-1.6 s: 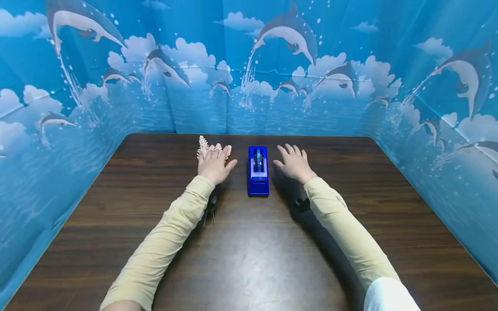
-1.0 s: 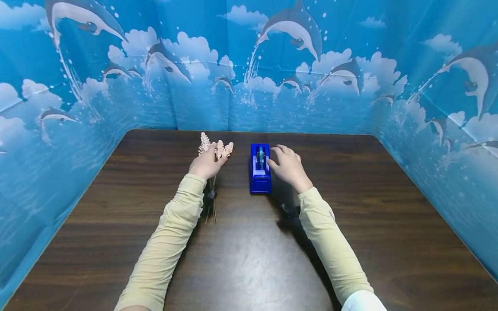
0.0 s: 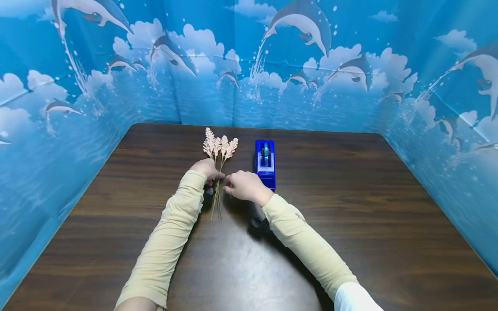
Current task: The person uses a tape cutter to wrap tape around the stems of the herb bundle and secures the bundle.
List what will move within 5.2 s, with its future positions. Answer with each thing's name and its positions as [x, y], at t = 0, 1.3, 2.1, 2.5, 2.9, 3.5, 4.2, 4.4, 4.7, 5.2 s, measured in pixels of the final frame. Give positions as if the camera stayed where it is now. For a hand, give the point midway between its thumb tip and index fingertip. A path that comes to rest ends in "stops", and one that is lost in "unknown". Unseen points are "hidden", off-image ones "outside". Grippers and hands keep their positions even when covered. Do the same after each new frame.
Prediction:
pale pink flowering herb bundle: [219, 155] [204, 118] [205, 125] [208, 129] [210, 141] [215, 148] [202, 163] [203, 164] [205, 166] [209, 175]
left hand: [213, 178] [224, 137] [234, 134] [246, 139] [257, 147] [254, 152] [245, 169] [247, 171] [247, 169] [254, 174]
right hand: [219, 189] [236, 154] [251, 142] [255, 149] [261, 151] [267, 155] [266, 167] [267, 168] [269, 157] [270, 164]

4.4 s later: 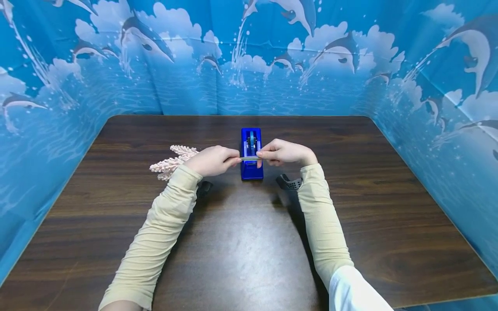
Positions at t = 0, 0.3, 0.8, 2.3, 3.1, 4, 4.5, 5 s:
pale pink flowering herb bundle: [176, 162] [177, 163] [183, 171] [203, 173] [204, 174] [196, 175] [189, 178] [187, 176]
left hand: [230, 163] [231, 161] [238, 166] [250, 168] [250, 169] [247, 167] stops
right hand: [252, 159] [254, 148] [256, 154] [251, 153] [253, 162] stops

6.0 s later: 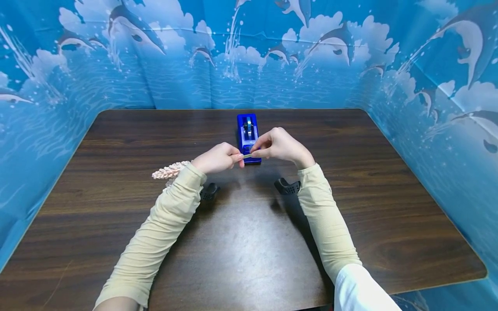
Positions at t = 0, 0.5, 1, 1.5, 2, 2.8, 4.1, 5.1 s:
pale pink flowering herb bundle: [176, 169] [175, 169] [178, 169] [182, 171] [183, 168] [189, 163] [185, 171] [189, 163]
left hand: [236, 161] [237, 162] [239, 166] [242, 175] [239, 175] [239, 171] [239, 172] [238, 167]
right hand: [247, 155] [247, 157] [252, 160] [259, 172] [259, 173] [257, 174] [259, 170] [258, 168]

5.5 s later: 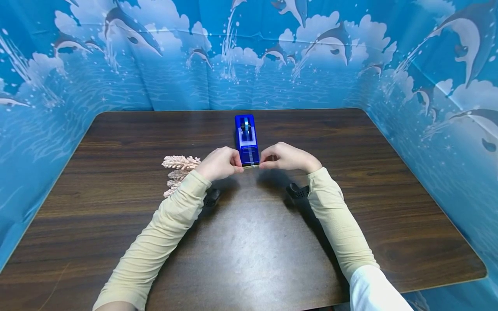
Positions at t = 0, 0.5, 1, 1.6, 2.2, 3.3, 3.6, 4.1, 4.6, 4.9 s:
left hand: [235, 170] [231, 168] [231, 172] [230, 168] [232, 168] [231, 165] [230, 164] [230, 162] stops
right hand: [256, 168] [258, 168] [259, 169] [259, 167] [259, 165] [260, 163] stops

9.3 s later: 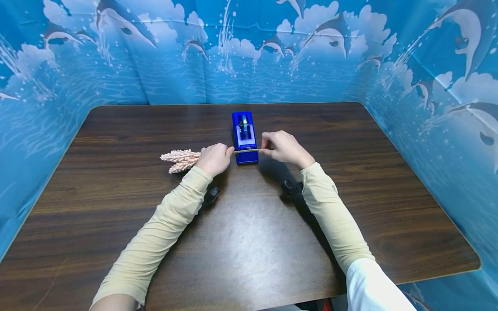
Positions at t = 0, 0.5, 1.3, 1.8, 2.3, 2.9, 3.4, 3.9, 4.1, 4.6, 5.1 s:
pale pink flowering herb bundle: [186, 159] [187, 156] [185, 161] [182, 160] [185, 166] [187, 164] [188, 162] [190, 166] [189, 166] [175, 160] [175, 155]
left hand: [224, 153] [226, 151] [226, 154] [227, 156] [227, 155] [229, 158] [234, 155] [235, 157] [234, 157] [227, 156] [228, 157]
right hand: [256, 151] [256, 152] [256, 151] [256, 151] [255, 149] [256, 152] [253, 152] [251, 152] [250, 152] [248, 143] [240, 155]

